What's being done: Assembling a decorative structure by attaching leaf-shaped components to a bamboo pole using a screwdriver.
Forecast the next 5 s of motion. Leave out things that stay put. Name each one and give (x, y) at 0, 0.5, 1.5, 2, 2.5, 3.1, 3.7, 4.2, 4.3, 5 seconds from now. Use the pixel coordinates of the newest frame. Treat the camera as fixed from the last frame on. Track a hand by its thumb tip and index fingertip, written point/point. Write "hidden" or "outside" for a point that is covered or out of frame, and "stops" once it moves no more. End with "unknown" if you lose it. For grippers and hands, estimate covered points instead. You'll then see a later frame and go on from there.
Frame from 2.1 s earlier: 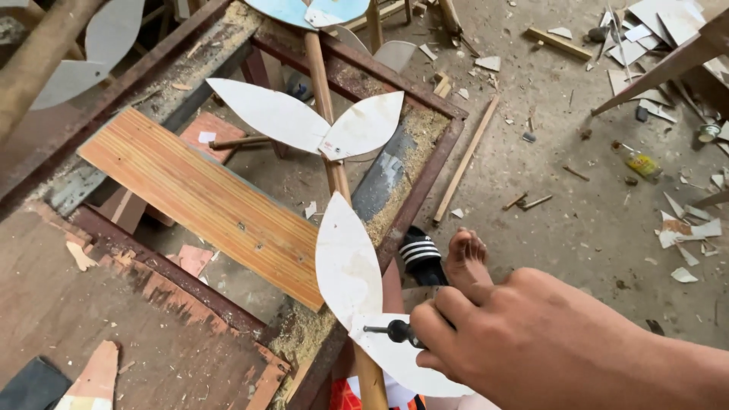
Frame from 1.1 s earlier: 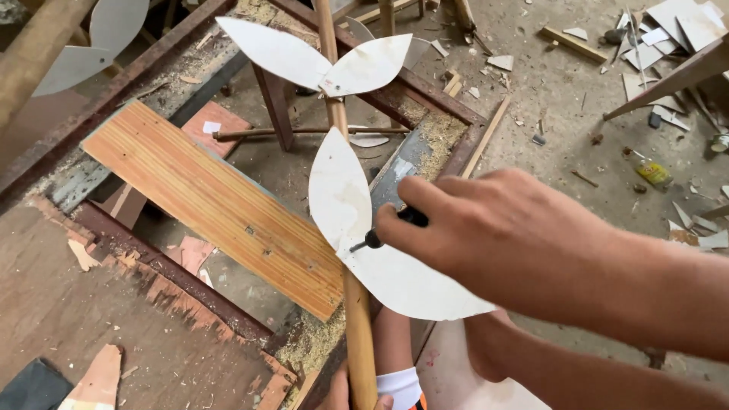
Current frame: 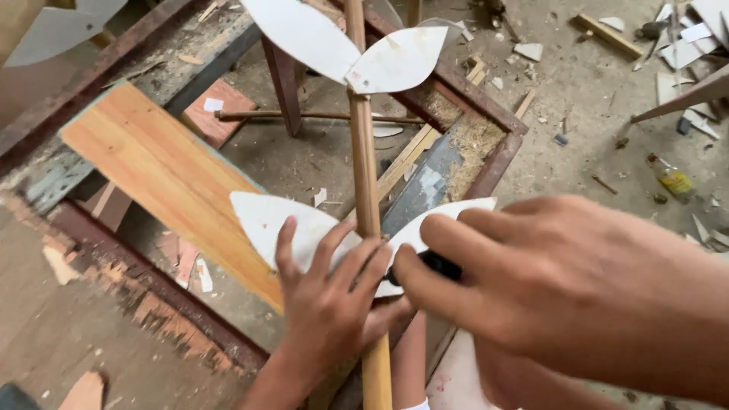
black-handled screwdriver: (417, 268) (397, 266) (419, 280) (425, 270) (388, 272) (399, 281) (417, 277) (413, 280) (423, 284) (398, 285)
bamboo pole with leaf decorations: (364, 171) (365, 146) (364, 175) (367, 178) (359, 173) (351, 168) (346, 169) (348, 164) (348, 161) (356, 175)
white leaf cutout with faint stain: (290, 231) (300, 211) (296, 225) (295, 227) (286, 224) (281, 216) (276, 218) (279, 210) (280, 208) (285, 213)
white leaf cutout: (435, 233) (438, 224) (427, 228) (430, 230) (420, 223) (410, 220) (407, 226) (407, 226) (407, 223) (417, 226)
left hand: (422, 291)/(390, 250) (385, 270)/(385, 257) (395, 275)/(382, 258) (402, 277)/(380, 257) (381, 272)/(375, 258) (373, 261)/(367, 256) (368, 269)/(364, 259) (370, 264)/(361, 241) (370, 259)/(361, 242) (376, 270)/(365, 248)
right hand: (476, 295)/(410, 264) (430, 274)/(435, 277) (406, 313)/(486, 305) (452, 301)/(452, 258) (427, 291)/(481, 279) (448, 311)/(431, 296) (404, 291)/(406, 308) (414, 308)/(416, 272) (440, 313)/(410, 282) (374, 267)/(358, 268)

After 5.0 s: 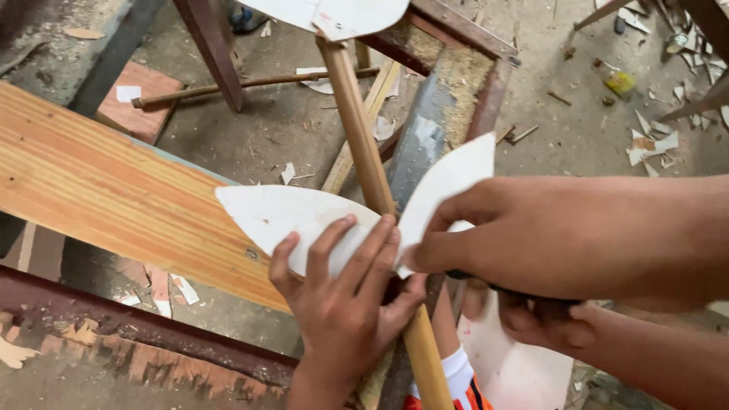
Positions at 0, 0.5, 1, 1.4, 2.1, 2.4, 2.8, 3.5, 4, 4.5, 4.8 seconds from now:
black-handled screwdriver: (461, 274) (464, 255) (481, 267) (504, 253) (591, 199) (552, 252) (550, 248) (521, 242) (502, 238) (508, 238) (511, 249)
bamboo pole with leaf decorations: (366, 154) (393, 157) (395, 148) (399, 156) (392, 156) (398, 157) (395, 156) (389, 158) stops
white leaf cutout with faint stain: (302, 224) (324, 236) (326, 238) (329, 240) (332, 244) (336, 243) (332, 242) (325, 240) stops
white leaf cutout: (447, 196) (464, 194) (466, 183) (454, 203) (459, 213) (459, 213) (459, 213) (456, 206) stops
left hand: (417, 257)/(398, 236) (443, 270)/(419, 251) (444, 270)/(414, 241) (450, 279)/(406, 219) (387, 257)/(336, 218) (375, 259)/(304, 225) (372, 256)/(314, 227) (425, 275)/(410, 261) (427, 276)/(406, 258) stops
right hand: (430, 262)/(404, 264) (617, 280)/(510, 264) (537, 263)/(483, 246) (536, 269)/(480, 235) (649, 194)/(664, 127) (565, 200)/(523, 186) (560, 185)/(520, 174) (563, 243)/(585, 184) (544, 241)/(563, 185) (555, 241)/(572, 184) (573, 254)/(566, 196)

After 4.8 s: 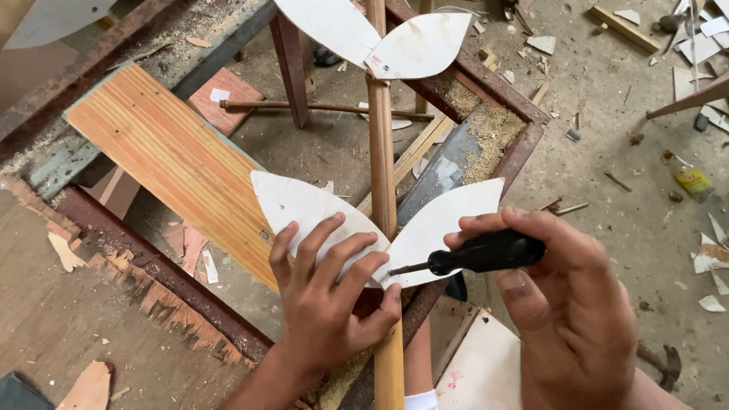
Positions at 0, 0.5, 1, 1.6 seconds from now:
black-handled screwdriver: (458, 260) (440, 268) (419, 264) (430, 292)
bamboo pole with leaf decorations: (383, 167) (382, 166) (398, 162) (405, 193)
white leaf cutout with faint stain: (316, 222) (316, 222) (324, 219) (337, 249)
white leaf cutout: (442, 228) (441, 228) (448, 220) (444, 257)
left hand: (399, 280)/(383, 260) (399, 281)/(385, 258) (431, 274)/(431, 257) (378, 330)/(375, 334)
right hand: (509, 275)/(514, 224) (501, 284)/(468, 231) (479, 247)/(442, 247) (493, 279)/(502, 287)

